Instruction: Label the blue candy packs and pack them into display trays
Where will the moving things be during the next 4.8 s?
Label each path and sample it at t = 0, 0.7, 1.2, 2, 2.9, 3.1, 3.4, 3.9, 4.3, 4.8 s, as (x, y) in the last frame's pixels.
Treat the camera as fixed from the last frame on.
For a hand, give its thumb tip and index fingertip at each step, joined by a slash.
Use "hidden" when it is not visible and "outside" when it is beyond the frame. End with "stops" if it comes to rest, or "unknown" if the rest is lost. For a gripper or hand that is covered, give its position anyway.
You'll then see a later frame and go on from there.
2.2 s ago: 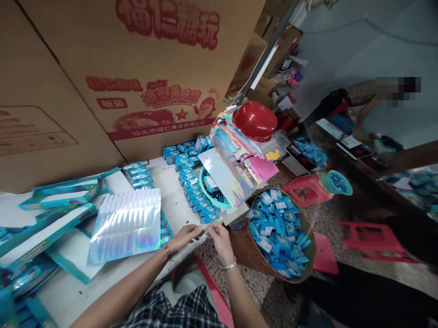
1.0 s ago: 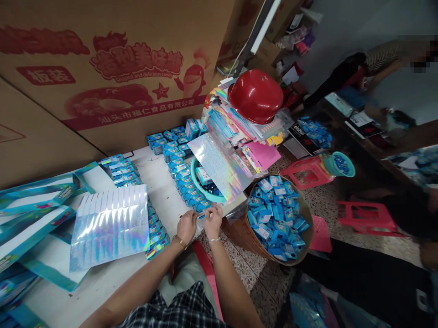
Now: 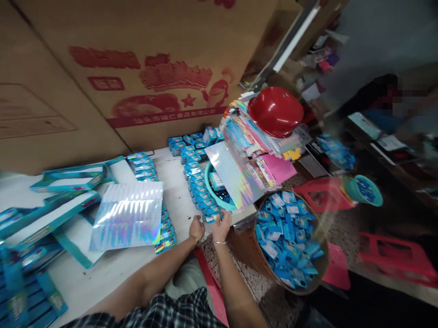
holographic sticker sheet: (128, 216) (133, 220) (114, 230) (178, 289) (166, 258) (162, 247) (161, 250) (160, 246) (159, 250) (161, 234)
left hand: (203, 223)/(203, 217) (109, 212)/(101, 214) (59, 232)/(77, 218) (91, 311)/(105, 286) (167, 221)/(159, 232) (159, 215)/(156, 225) (155, 212)/(156, 222) (153, 209)/(155, 219) (152, 210)/(153, 221) (142, 206)/(143, 215)
right hand: (221, 215)/(221, 211) (153, 209)/(157, 204) (150, 210)/(160, 204) outside (172, 237)/(175, 220) (160, 223)/(159, 214) (157, 224)/(155, 211) (157, 228)/(153, 215) (151, 237)/(149, 222) (139, 264)/(138, 255)

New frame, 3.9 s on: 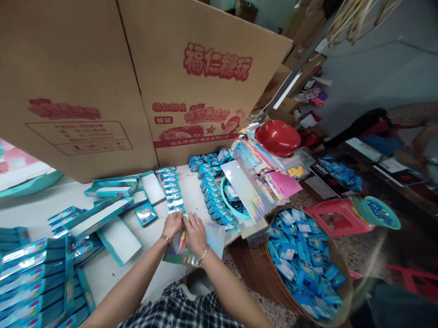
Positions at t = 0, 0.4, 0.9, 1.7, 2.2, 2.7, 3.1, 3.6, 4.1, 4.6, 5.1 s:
holographic sticker sheet: (186, 247) (186, 249) (186, 236) (166, 244) stops
holographic label strip: hidden hidden hidden (225, 240) hidden hidden hidden hidden hidden hidden (227, 220)
left hand: (183, 211)/(184, 220) (183, 212)/(183, 222) (174, 208)/(174, 217) (215, 218)/(214, 218) (222, 218)/(222, 224) (221, 218)/(221, 221) (222, 218)/(222, 221) (222, 218)/(222, 222) (220, 218)/(217, 217) (215, 214)/(222, 222) (223, 217)/(223, 221)
right hand: (186, 228)/(183, 216) (184, 233)/(181, 221) (184, 246)/(179, 242) (230, 224)/(225, 224) (233, 216)/(231, 220) (232, 215)/(230, 217) (231, 216)/(230, 216) (232, 216)/(237, 217) (233, 215)/(234, 216) (235, 211)/(230, 216) (231, 207)/(229, 211)

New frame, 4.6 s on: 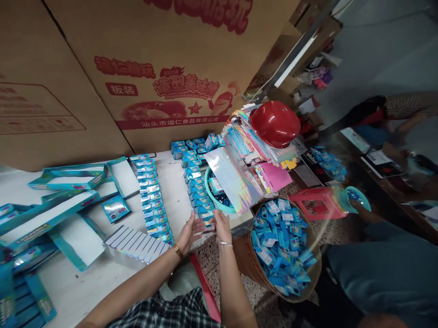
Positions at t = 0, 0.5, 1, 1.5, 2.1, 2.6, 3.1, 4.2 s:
holographic label strip: hidden (208, 219) (199, 209) (200, 209) (199, 210) hidden hidden hidden
left hand: (195, 213)/(202, 221) (202, 218)/(203, 220) (196, 209)/(198, 213) (197, 210)/(198, 213) unknown
right hand: (217, 210)/(212, 213) (213, 205)/(211, 208) (206, 208)/(205, 197) (205, 207)/(202, 196) (206, 209)/(201, 198) (207, 217)/(207, 204) (200, 220)/(205, 207) (200, 187)/(200, 179)

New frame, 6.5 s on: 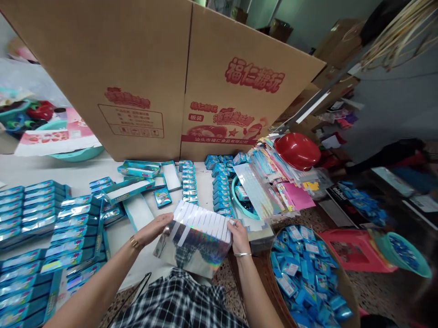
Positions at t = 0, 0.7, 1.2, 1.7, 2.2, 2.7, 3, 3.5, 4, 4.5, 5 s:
holographic sticker sheet: (196, 239) (191, 239) (194, 240) (196, 240) (196, 233) (195, 237) (197, 237) (199, 238) (202, 226) (192, 234) (193, 235)
left hand: (176, 217)/(183, 221) (189, 222)/(185, 230) (196, 210)/(188, 218) (197, 208)/(192, 217) (193, 205)/(189, 214) (196, 214)/(199, 211) (195, 217)/(200, 209) (196, 213)/(196, 209) (188, 210)/(189, 205) (190, 210)/(190, 207) unknown
right hand: (227, 221)/(229, 220) (205, 235)/(204, 228) (205, 220)/(203, 210) (201, 216)/(198, 212) (212, 216)/(207, 212) (200, 209)/(201, 195) (198, 214)/(200, 198) (199, 212)/(201, 197) (227, 202)/(237, 186) (204, 219)/(204, 199) (204, 217)/(208, 200)

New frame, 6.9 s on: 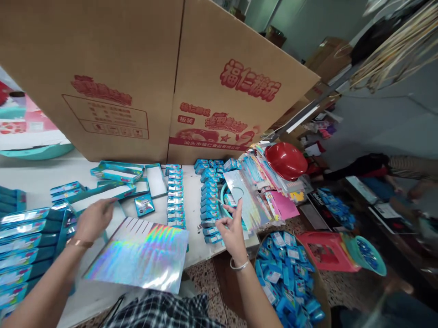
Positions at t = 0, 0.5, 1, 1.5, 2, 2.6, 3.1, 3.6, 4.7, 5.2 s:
holographic sticker sheet: (139, 255) (141, 239) stops
holographic label strip: hidden (213, 211) (210, 198) (209, 200) (209, 199) hidden hidden hidden hidden hidden
holographic label strip: (237, 192) (235, 184) hidden hidden hidden (224, 180) (210, 192) (209, 193) hidden hidden
left hand: (121, 208)/(124, 203) (212, 210)/(211, 215) (205, 198)/(207, 198) (204, 201)/(205, 199) (205, 200)/(206, 199) (199, 188)/(203, 192) (205, 187)/(206, 191) (204, 192)/(206, 197) (198, 189)/(199, 191) (205, 183)/(207, 190)
right hand: (219, 220)/(241, 200) (219, 207)/(236, 192) (215, 196)/(220, 185) (214, 198)/(216, 186) (214, 197)/(214, 185) (218, 193)/(227, 182) (214, 190)/(221, 184) (215, 192)/(218, 180) (215, 187)/(215, 182) (215, 185)/(212, 189)

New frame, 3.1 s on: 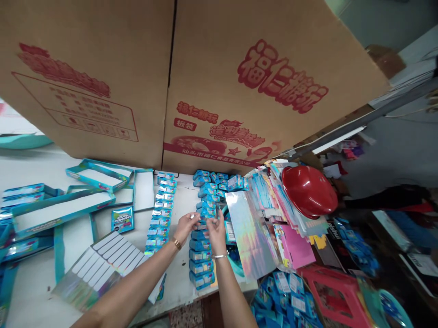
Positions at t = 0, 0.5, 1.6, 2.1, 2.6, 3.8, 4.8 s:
holographic sticker sheet: (104, 271) (104, 271) (104, 271) (104, 271) (104, 271) (121, 287) outside
left hand: (198, 213)/(200, 215) (198, 215)/(199, 220) (191, 209)/(192, 210) (199, 206)/(201, 214) (199, 210)/(199, 212) (129, 273)/(145, 246) (152, 315)/(159, 297)
right hand: (209, 219)/(220, 210) (211, 217)/(217, 203) (212, 213)/(213, 205) (211, 212)/(208, 215) (212, 208)/(212, 209) (150, 287)/(160, 257) (150, 325)/(148, 301)

